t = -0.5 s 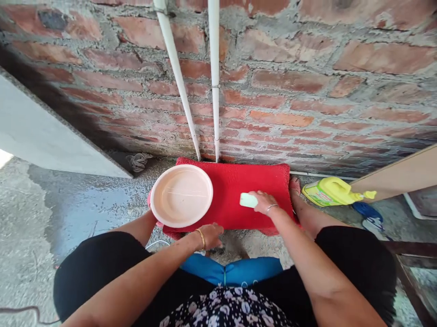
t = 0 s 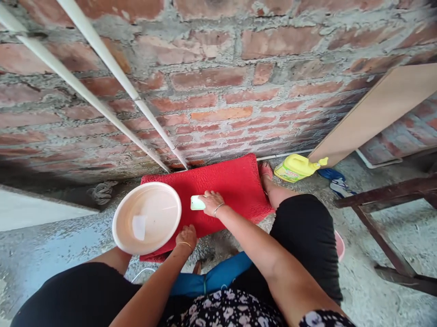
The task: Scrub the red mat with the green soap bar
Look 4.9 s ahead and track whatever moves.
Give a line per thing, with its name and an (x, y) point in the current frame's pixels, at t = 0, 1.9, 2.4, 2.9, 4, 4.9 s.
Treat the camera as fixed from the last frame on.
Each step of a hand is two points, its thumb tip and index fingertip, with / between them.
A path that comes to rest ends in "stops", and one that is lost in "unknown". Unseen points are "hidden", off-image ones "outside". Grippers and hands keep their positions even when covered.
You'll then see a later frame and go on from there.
pale green soap bar: (198, 203) (257, 174) (267, 209) (266, 198) (251, 203) (267, 192)
right hand: (207, 205)/(203, 198) (251, 179)/(259, 172) (258, 206)/(260, 201) (271, 207)/(266, 195) (259, 204)/(255, 196) (268, 194)/(265, 188)

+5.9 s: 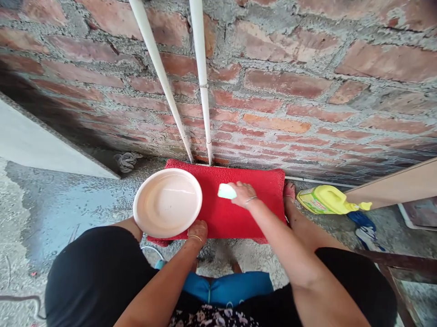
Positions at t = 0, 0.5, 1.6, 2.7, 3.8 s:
pale green soap bar: (227, 191) (292, 196) (288, 185) (267, 200) (269, 222)
right hand: (234, 200)/(230, 186) (292, 201)/(291, 191) (289, 192)/(291, 183) (269, 211)/(270, 200) (268, 228)/(267, 217)

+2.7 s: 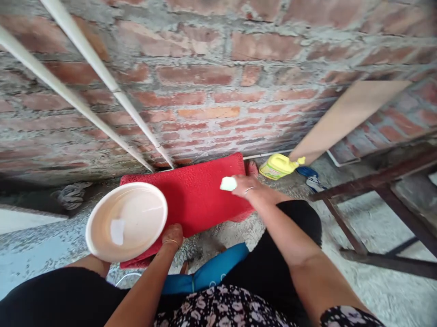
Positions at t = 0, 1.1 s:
pale green soap bar: (229, 183) (235, 201)
right hand: (232, 192)/(232, 183) (235, 207)/(232, 198)

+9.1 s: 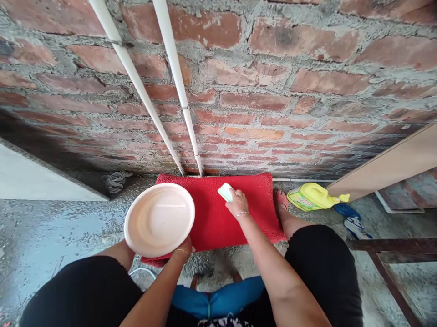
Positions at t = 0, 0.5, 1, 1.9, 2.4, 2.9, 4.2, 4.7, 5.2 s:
pale green soap bar: (226, 193) (221, 182) (215, 209) (239, 248) (200, 239) (208, 228) (228, 245) (229, 235) (228, 243)
right hand: (228, 203)/(229, 190) (222, 187)/(222, 184) (215, 227)/(216, 211) (248, 259)/(240, 244) (208, 244)/(203, 238) (215, 234)/(210, 225) (235, 250)/(226, 237) (236, 234)/(229, 222) (238, 255)/(230, 239)

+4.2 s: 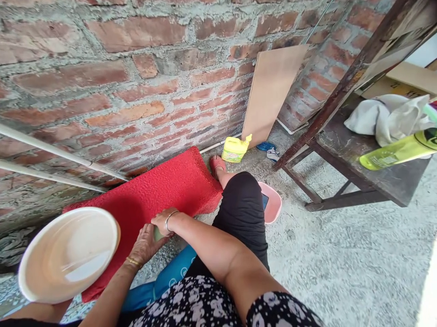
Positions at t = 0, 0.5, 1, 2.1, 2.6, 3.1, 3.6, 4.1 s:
pale green soap bar: (158, 233) (156, 224) (162, 230) (148, 211) (152, 222) (169, 225) (181, 219) (182, 204)
left hand: (168, 236)/(159, 228) (157, 231)/(149, 223) (167, 238)/(161, 223) (152, 241)/(139, 240) stops
right hand: (166, 233)/(156, 228) (162, 219)/(155, 213) (173, 234)/(166, 226) (158, 212)/(149, 203) (162, 222)/(152, 214) (179, 224)/(168, 215) (190, 218)/(182, 210) (191, 203)/(185, 196)

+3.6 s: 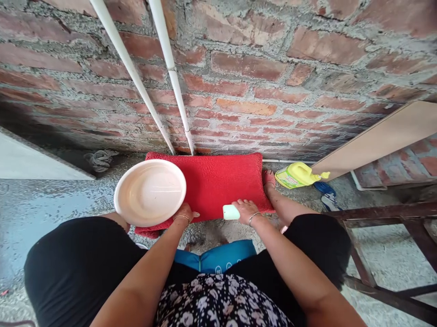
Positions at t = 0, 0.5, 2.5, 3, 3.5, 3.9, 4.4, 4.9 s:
pale green soap bar: (231, 212) (238, 200) (207, 178) (236, 175) (254, 178) (242, 183) (266, 182) (269, 187)
left hand: (199, 214)/(187, 210) (199, 214)/(188, 210) (200, 215)/(189, 206) (199, 215)/(189, 209) (199, 214)/(190, 209) (199, 214)/(188, 210) (198, 214)/(187, 210) (190, 216)/(185, 212)
right hand: (241, 216)/(235, 205) (248, 204)/(242, 194) (212, 184)/(206, 172) (235, 182)/(238, 171) (258, 186)/(254, 174) (249, 189)/(241, 178) (269, 184)/(263, 177) (270, 189)/(267, 184)

